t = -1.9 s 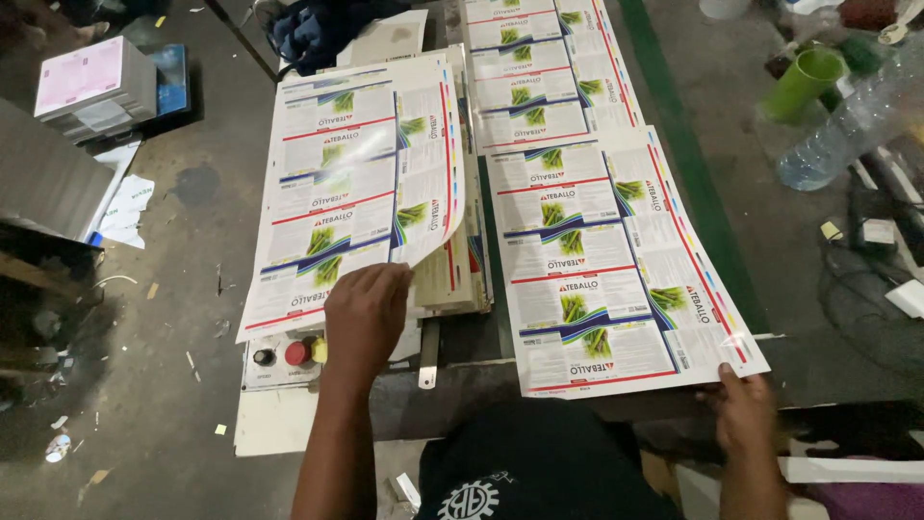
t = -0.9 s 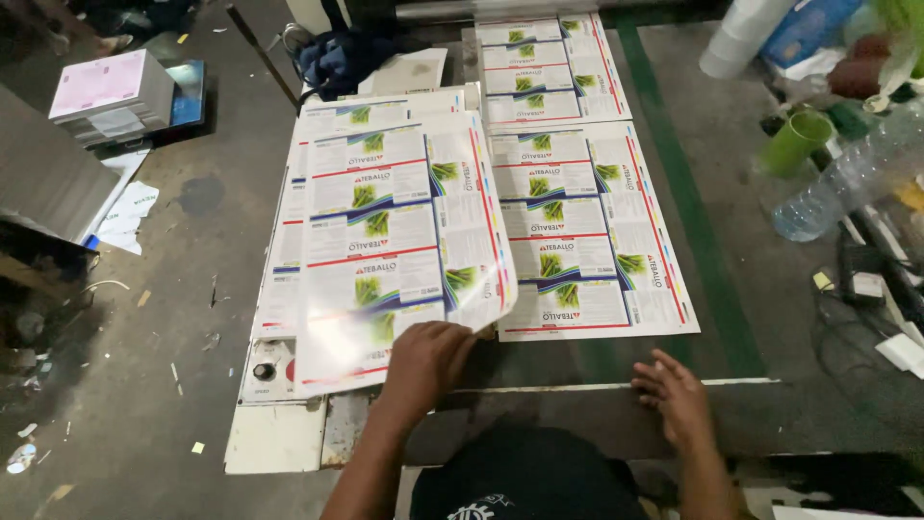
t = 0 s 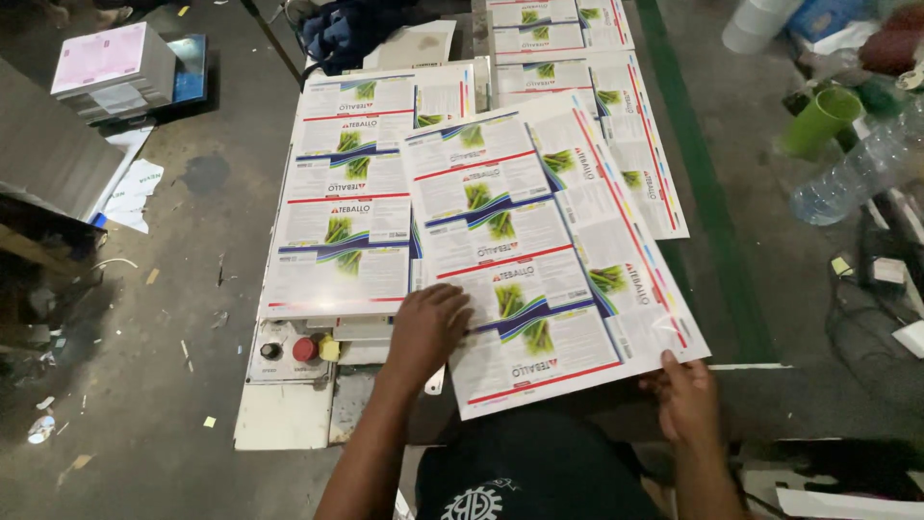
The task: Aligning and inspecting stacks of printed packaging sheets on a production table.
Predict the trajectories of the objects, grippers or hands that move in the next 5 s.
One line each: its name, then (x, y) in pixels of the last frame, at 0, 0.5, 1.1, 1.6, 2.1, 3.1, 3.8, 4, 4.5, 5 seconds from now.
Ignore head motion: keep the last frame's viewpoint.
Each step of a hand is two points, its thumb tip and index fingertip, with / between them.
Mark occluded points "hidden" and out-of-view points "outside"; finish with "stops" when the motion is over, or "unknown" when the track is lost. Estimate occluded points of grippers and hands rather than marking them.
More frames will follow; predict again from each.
printed packaging sheet: (541, 253) (634, 257) (637, 252) (614, 240) (537, 95) stops
printed packaging sheet: (361, 195) (361, 195) (392, 200) (396, 214) (392, 219) (526, 246) (610, 272) (611, 267) (603, 247) (571, 78)
printed packaging sheet: hidden hidden hidden hidden (286, 226) (286, 226) (370, 188) (370, 193) (391, 208) (393, 210)
left hand: (470, 319)/(468, 302) (438, 313)/(423, 282) (433, 285)/(427, 285) (445, 300)/(440, 300) (456, 317)/(452, 311) (482, 311)/(479, 295) (439, 302)/(427, 304) (439, 287)/(435, 286) (446, 304)/(437, 307) (447, 307)/(443, 305)
right hand: (665, 355)/(662, 344) (732, 382)/(733, 368) (730, 388)/(731, 375) (702, 357)/(703, 349) (688, 344)/(686, 332) (670, 344)/(667, 336) (727, 383)/(727, 376) (728, 385)/(727, 375) (703, 371)/(701, 362) (678, 354)/(680, 339)

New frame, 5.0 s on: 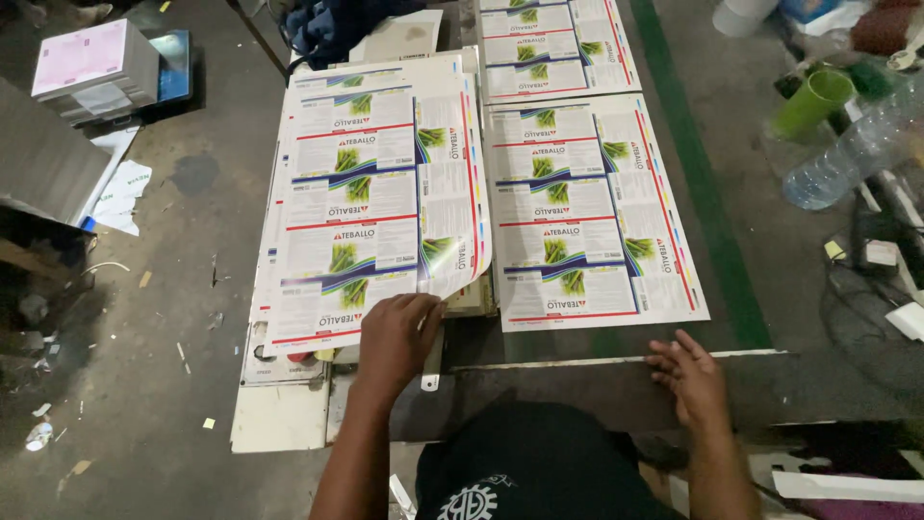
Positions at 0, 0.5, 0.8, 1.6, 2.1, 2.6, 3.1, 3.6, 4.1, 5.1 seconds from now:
printed packaging sheet: (378, 212) (454, 268) (480, 263) (608, 269) (611, 268) (604, 248) (544, 45) stops
printed packaging sheet: hidden (315, 197) (315, 197) (315, 197) (367, 194) (377, 205) (395, 225) (454, 265) (551, 258) (614, 267)
printed packaging sheet: hidden hidden hidden hidden hidden hidden (291, 216) (291, 216) (291, 216) (377, 208)
left hand: (439, 308)/(435, 305) (556, 379)/(545, 369) (512, 350)/(506, 331) (431, 298)/(423, 277) (416, 274)/(411, 277) (431, 297)/(427, 292) (460, 321)/(455, 315) (556, 378)/(550, 360) (443, 300)/(439, 284) (428, 291)/(424, 289)
right hand: (674, 346)/(675, 331) (568, 364)/(555, 347) (614, 345)/(607, 333) (710, 367)/(711, 351) (710, 371)/(715, 355) (692, 340)/(695, 328) (665, 342)/(663, 328) (571, 345)/(561, 335) (674, 333)/(672, 327) (723, 372)/(725, 361)

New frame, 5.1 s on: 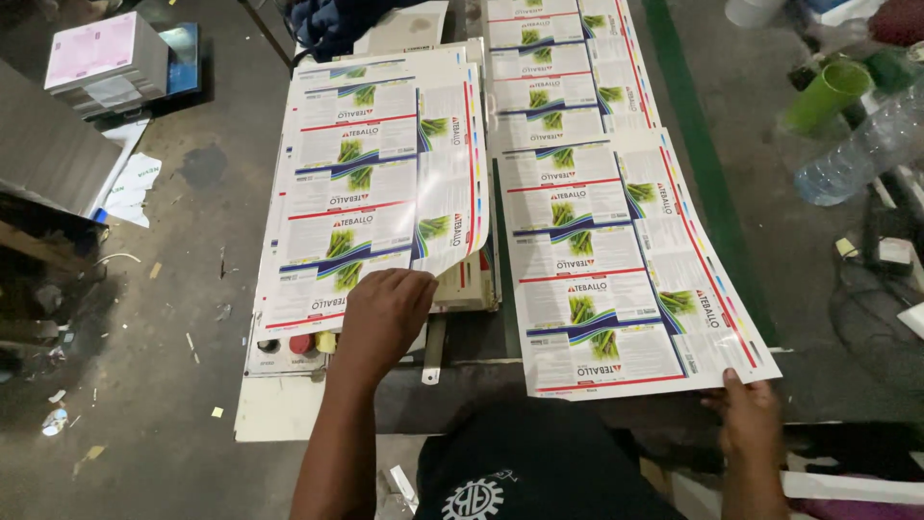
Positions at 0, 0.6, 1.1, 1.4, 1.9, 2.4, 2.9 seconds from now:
printed packaging sheet: (621, 264) (601, 240) (596, 186) stops
printed packaging sheet: (378, 202) (381, 214) (388, 224) (447, 255) (515, 255) (614, 259) (621, 270)
printed packaging sheet: hidden hidden (278, 204) (278, 204) (278, 204) (278, 204) (350, 197)
left hand: (432, 287)/(427, 284) (439, 301)/(435, 299) (467, 318)/(461, 316) (550, 356)/(540, 349) (475, 313)/(468, 299) (437, 307)/(419, 274) (422, 272)/(420, 268)
right hand: (729, 371)/(731, 360) (691, 337)/(690, 331) (643, 343)/(643, 328) (567, 354)/(555, 340) (652, 330)/(646, 323) (727, 358)/(726, 350) (731, 373)/(728, 364)

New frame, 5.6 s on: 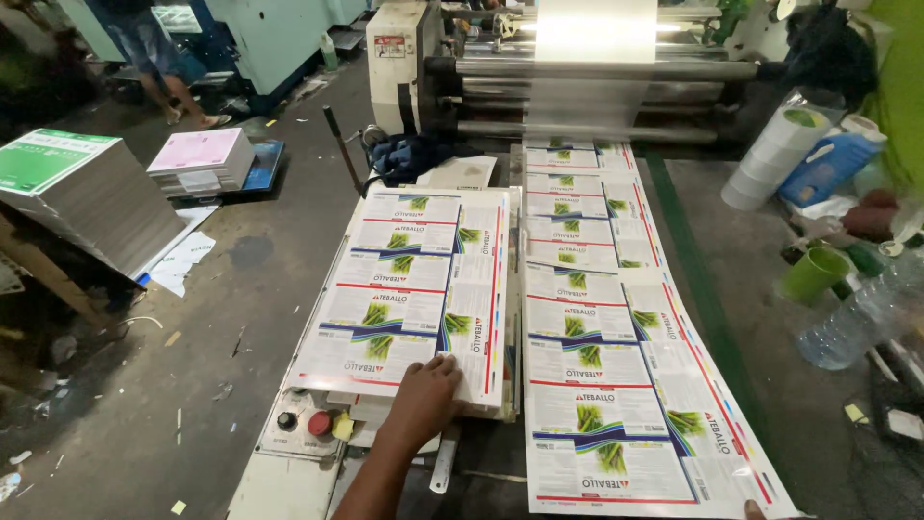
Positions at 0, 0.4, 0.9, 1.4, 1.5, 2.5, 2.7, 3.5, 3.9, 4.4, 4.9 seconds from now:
printed packaging sheet: hidden (642, 392) (629, 359) (620, 323) (580, 200) stops
printed packaging sheet: (411, 289) (419, 294) (429, 303) (429, 304) (437, 310) (570, 362) (610, 364) (638, 375) (630, 359) (592, 243) (592, 243)
printed packaging sheet: hidden hidden hidden hidden hidden (412, 284) (412, 284) (435, 298) (440, 304) (442, 306) (493, 353)
left hand: (462, 406)/(455, 378) (466, 374)/(464, 372) (464, 385)/(457, 387) (464, 393)/(460, 391) (479, 405)/(475, 400) (475, 404)/(470, 385) (458, 413)/(444, 372) (462, 367)/(457, 366) (467, 391)/(461, 387) (466, 399)/(460, 395) (587, 489)/(577, 475)

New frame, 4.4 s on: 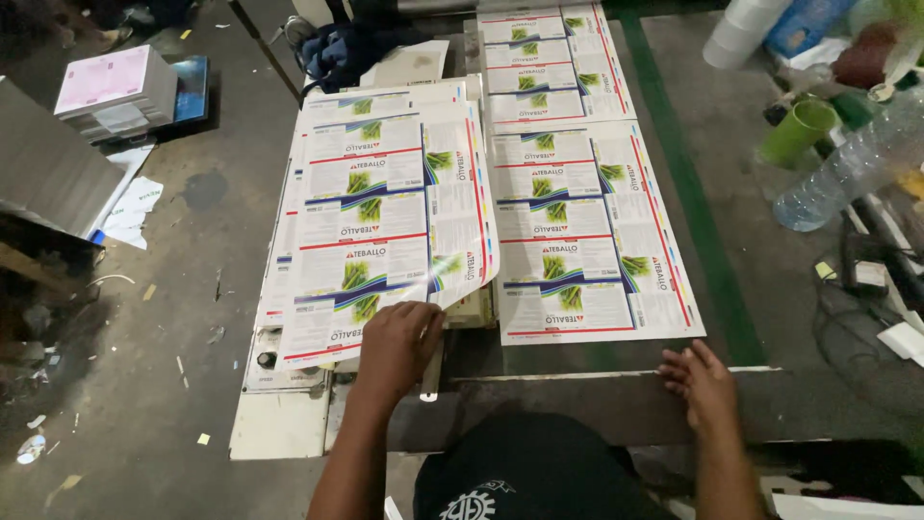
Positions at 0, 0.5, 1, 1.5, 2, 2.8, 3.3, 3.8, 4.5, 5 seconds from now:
printed packaging sheet: (390, 231) (459, 272) (520, 272) (607, 277) (625, 278) (597, 251) (582, 186) stops
printed packaging sheet: hidden (320, 214) (320, 214) (320, 214) (375, 209) (399, 232) (426, 244) (478, 269) (602, 273) (612, 278)
printed packaging sheet: hidden hidden hidden hidden hidden hidden (319, 208) (319, 208) (319, 208) (373, 204)
left hand: (441, 320)/(435, 317) (572, 385)/(561, 373) (460, 316)/(454, 305) (431, 321)/(417, 293) (412, 276)/(407, 276) (445, 314)/(440, 313) (497, 336)/(492, 333) (539, 367)/(535, 349) (438, 323)/(424, 290) (422, 285)/(421, 285)
right hand: (689, 352)/(692, 340) (602, 365)/(587, 366) (664, 340)/(660, 326) (726, 373)/(726, 360) (735, 391)/(732, 379) (684, 351)/(681, 346) (629, 356)/(622, 343) (601, 359)/(595, 355) (702, 371)/(702, 360) (717, 387)/(720, 375)

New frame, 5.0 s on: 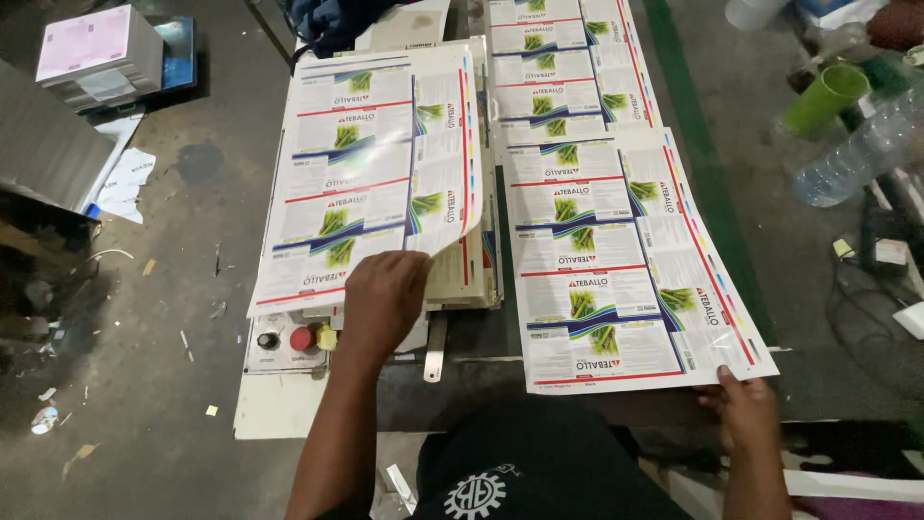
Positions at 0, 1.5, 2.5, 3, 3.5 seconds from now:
printed packaging sheet: (624, 263) (558, 94) stops
printed packaging sheet: (372, 185) (437, 245) hidden hidden (587, 236)
printed packaging sheet: hidden (286, 194) (286, 194) (286, 194) (294, 152)
left hand: (425, 268)/(423, 267) (546, 355)/(540, 347) (450, 304)/(424, 265) (438, 256)/(437, 256) (406, 240)/(403, 246)
right hand: (721, 370)/(724, 358) (583, 350)/(574, 340) unknown

